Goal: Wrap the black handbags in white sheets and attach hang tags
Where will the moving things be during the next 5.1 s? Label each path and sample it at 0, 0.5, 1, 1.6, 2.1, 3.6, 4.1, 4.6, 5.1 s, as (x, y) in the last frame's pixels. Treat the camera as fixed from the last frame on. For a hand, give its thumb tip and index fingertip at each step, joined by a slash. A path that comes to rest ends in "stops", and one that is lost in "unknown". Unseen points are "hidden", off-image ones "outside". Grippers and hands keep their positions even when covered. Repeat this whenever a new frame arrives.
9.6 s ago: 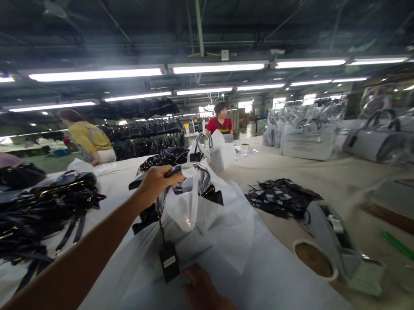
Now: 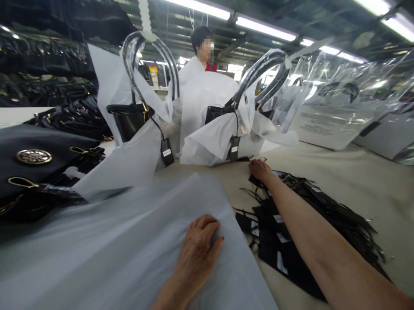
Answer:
black handbag with gold emblem: (36, 168) (36, 168) (36, 168) (36, 168) (36, 168) (36, 168) (36, 168) outside hidden
small bunch of black hang tags: (255, 162) (250, 160) (251, 164) (250, 167) (258, 175) hidden hidden hidden hidden
left hand: (217, 237)/(222, 229) (218, 239)/(223, 230) (218, 237)/(223, 230) (219, 237)/(223, 233) (217, 236)/(223, 231) (164, 212)/(171, 214) (112, 192)/(108, 191) outside unknown
right hand: (249, 164)/(249, 163) (245, 160)/(249, 159) (244, 166)/(248, 166) (247, 170)/(252, 169) (262, 181)/(256, 182) outside/(178, 289) unknown

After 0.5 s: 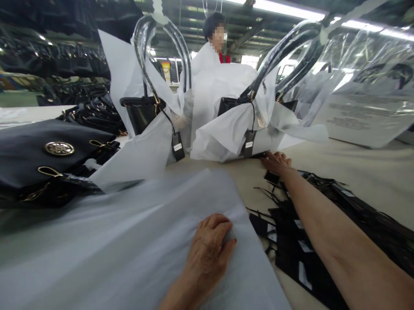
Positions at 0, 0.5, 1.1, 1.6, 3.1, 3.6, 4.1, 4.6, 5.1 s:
black handbag with gold emblem: (49, 159) (49, 159) (49, 159) (49, 159) (49, 159) (49, 159) outside hidden hidden
small bunch of black hang tags: (267, 157) (267, 161) (267, 164) (276, 173) hidden hidden hidden hidden hidden
left hand: (230, 239)/(236, 231) (231, 238)/(236, 231) (231, 238)/(237, 234) (230, 236)/(236, 232) (175, 207)/(182, 210) (127, 183)/(124, 182) outside unknown
right hand: (262, 157)/(265, 155) (260, 163)/(264, 163) (263, 167)/(269, 167) (281, 180)/(273, 181) outside/(188, 285) unknown

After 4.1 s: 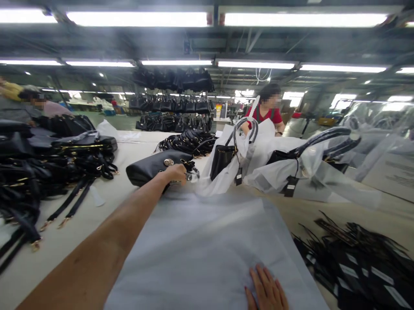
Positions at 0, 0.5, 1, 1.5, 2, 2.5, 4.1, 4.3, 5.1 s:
black handbag with gold emblem: (157, 169) outside outside outside hidden hidden outside outside outside
left hand: (183, 183)/(183, 178) outside unknown

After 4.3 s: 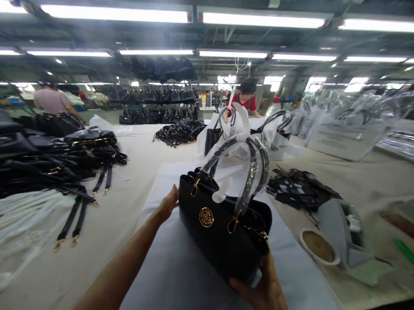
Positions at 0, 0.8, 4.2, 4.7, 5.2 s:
black handbag with gold emblem: (221, 231) (211, 209) (216, 207) stops
white wrapping sheet: (178, 267) (178, 267) (198, 169) (197, 168) (195, 166)
right hand: (233, 272)/(260, 235) (245, 216)/(241, 207) unknown

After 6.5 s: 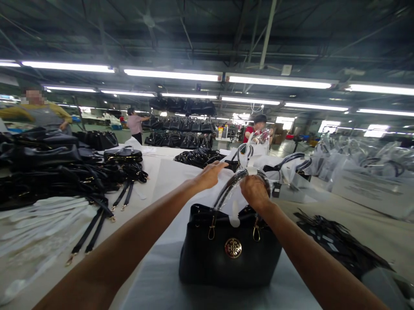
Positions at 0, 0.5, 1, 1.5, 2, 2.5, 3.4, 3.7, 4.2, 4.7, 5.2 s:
white wrapping sheet: (217, 200) (216, 201) (216, 200) outside outside outside outside outside outside stops
left hand: (214, 175)/(229, 166) (223, 180)/(229, 183) (232, 227)/(240, 221) (240, 247)/(232, 249) (235, 236)/(238, 234) (234, 233)/(236, 234) (236, 235)/(237, 234) (235, 234)/(236, 234) (234, 238)/(243, 230) (228, 292)/(246, 254) (230, 273)/(244, 240)
right hand: (243, 181)/(241, 180) (239, 189)/(236, 186) (243, 228)/(241, 231) (259, 277)/(245, 266) outside outside outside outside outside outside outside

